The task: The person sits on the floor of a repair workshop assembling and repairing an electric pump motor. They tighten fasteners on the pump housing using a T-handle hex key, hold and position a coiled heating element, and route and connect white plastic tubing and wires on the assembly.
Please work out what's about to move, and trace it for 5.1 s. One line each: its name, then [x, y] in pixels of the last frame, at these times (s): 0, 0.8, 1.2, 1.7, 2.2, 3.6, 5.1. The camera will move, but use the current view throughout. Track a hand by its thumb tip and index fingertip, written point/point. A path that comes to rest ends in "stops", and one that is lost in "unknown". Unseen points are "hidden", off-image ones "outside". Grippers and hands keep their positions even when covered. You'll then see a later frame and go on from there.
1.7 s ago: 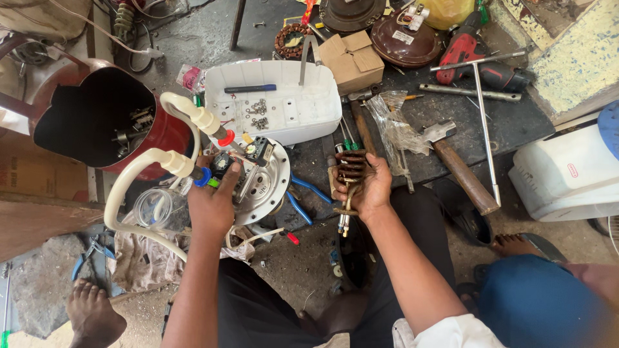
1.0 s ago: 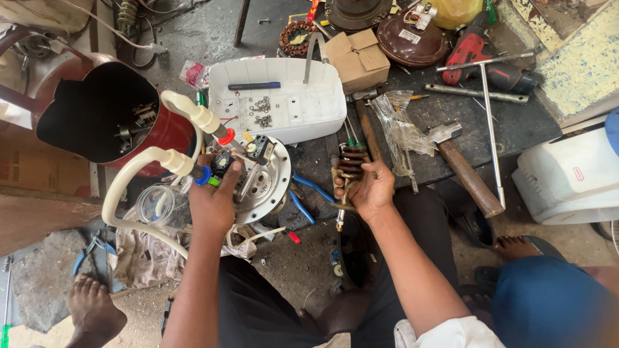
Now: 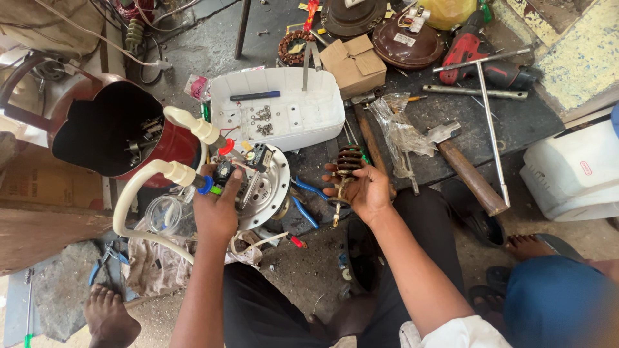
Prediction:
coiled metal heating element: [345, 177] [336, 165] [334, 166] [341, 163] [347, 161] outside [362, 2]
round metal pump assembly with white tubes and wires: [248, 184] [247, 184] [246, 182] [251, 184] [263, 183] [299, 173] [303, 178]
left hand: [238, 172]/[227, 171] [237, 173]/[228, 172] [238, 172]/[230, 171] [242, 172]/[222, 164] [254, 174]/[241, 169] [299, 152]/[275, 152] [304, 159]/[279, 153]
right hand: [358, 169]/[338, 155] [339, 175]/[353, 138] [339, 177]/[363, 136] [345, 173]/[366, 139] [353, 168]/[366, 141] outside [381, 12]/[333, 36]

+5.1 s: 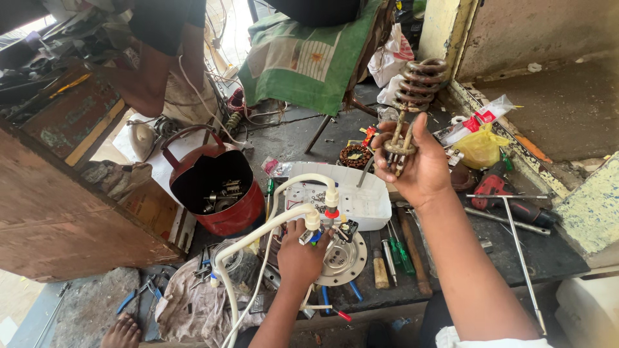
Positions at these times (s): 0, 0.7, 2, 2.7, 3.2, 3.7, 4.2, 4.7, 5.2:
coiled metal heating element: [412, 108] [404, 111] [391, 120] [389, 119] [405, 223] [433, 257] [439, 248] [421, 239] [421, 239]
left hand: [332, 231]/[309, 220] [333, 231]/[308, 219] [336, 233]/[312, 223] [336, 234]/[314, 225] [334, 235]/[309, 219] [330, 242]/[316, 232] [328, 243]/[313, 232] [329, 245]/[319, 238] [328, 243]/[309, 227]
right hand: [428, 117]/[384, 128] [407, 116]/[395, 145] [394, 125]/[374, 135] [391, 125]/[373, 137] [411, 210]/[398, 215] [417, 257]/[411, 260] [432, 255]/[430, 255] [464, 265]/[433, 259] [395, 293]/[396, 279]

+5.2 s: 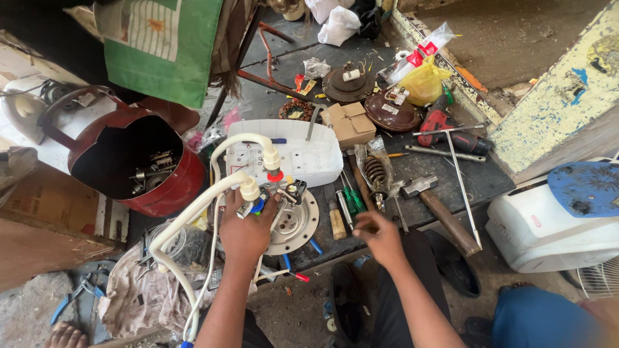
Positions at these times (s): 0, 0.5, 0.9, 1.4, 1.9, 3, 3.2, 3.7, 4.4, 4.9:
left hand: [278, 198]/[254, 185] [276, 203]/[267, 194] [274, 203]/[264, 194] [272, 202]/[260, 193] [269, 200]/[254, 192] [273, 200]/[256, 190] [271, 199]/[251, 187] [272, 199]/[261, 189] [274, 199]/[252, 185] [272, 201]/[252, 188]
right hand: [355, 234]/[355, 220] [350, 224]/[351, 216] [346, 223]/[347, 219] [347, 211]/[356, 229] [345, 225]/[347, 215] [342, 226]/[346, 220] stops

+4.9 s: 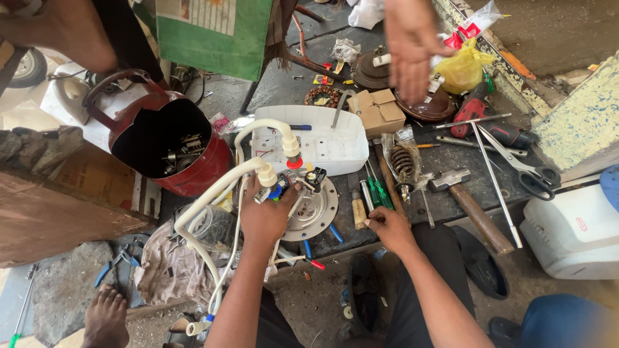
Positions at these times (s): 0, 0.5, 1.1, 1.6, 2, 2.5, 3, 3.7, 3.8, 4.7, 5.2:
coiled metal heating element: [402, 168] [402, 169] [405, 163] [442, 117] [438, 119] [438, 117] hidden hidden hidden hidden hidden
left hand: [298, 188]/[280, 175] [298, 185]/[279, 174] [297, 188]/[281, 176] [297, 190]/[295, 181] [296, 189]/[298, 180] [297, 189]/[279, 177] [295, 191]/[289, 185] [294, 189]/[293, 182] [290, 187]/[276, 178] [291, 183]/[275, 175] [292, 180]/[272, 169]
right hand: [361, 217]/[366, 212] [390, 194]/[408, 179] [405, 172]/[405, 171] [438, 166]/[440, 151] [440, 168]/[444, 151] [448, 168]/[443, 149] [382, 210]/[382, 202] [372, 202]/[373, 196] [373, 200]/[373, 200] [366, 204]/[366, 196] [357, 193]/[361, 197]

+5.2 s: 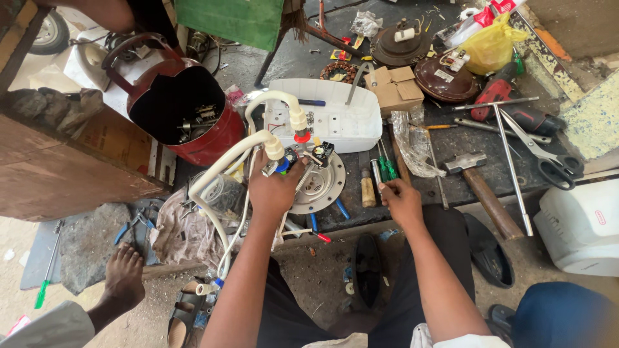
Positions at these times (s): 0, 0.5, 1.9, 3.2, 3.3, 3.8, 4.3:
right hand: [373, 176]/[377, 181] [370, 177]/[374, 182] [371, 180]/[375, 182] [324, 164]/[330, 147] [324, 164]/[330, 146] [329, 167]/[314, 159] [330, 166]/[340, 133]

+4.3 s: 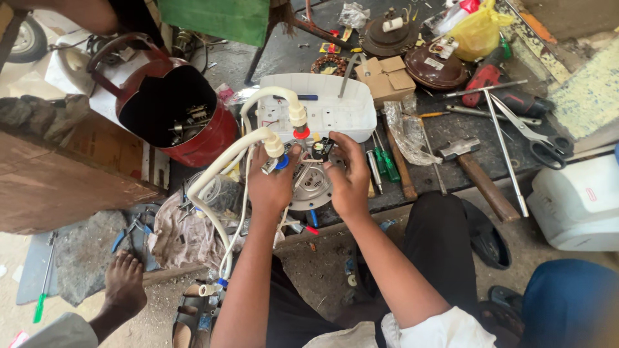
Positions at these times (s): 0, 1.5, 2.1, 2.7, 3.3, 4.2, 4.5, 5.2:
round metal pump assembly with white tubes and wires: [303, 171] [301, 169] [296, 166] [285, 178] [291, 178] stops
left hand: [301, 146]/[285, 140] [296, 143]/[281, 137] [299, 145]/[283, 134] [291, 160]/[268, 139] [251, 194]/[283, 181] [268, 212]/[263, 206] [259, 249]/[256, 252] [255, 279]/[241, 265]
right hand: [324, 161]/[332, 127] [311, 155]/[324, 132] [270, 143]/[293, 102] [257, 123]/[271, 106] [274, 123]/[284, 104] [271, 126]/[280, 106] [277, 129]/[286, 110] [285, 134]/[294, 116]

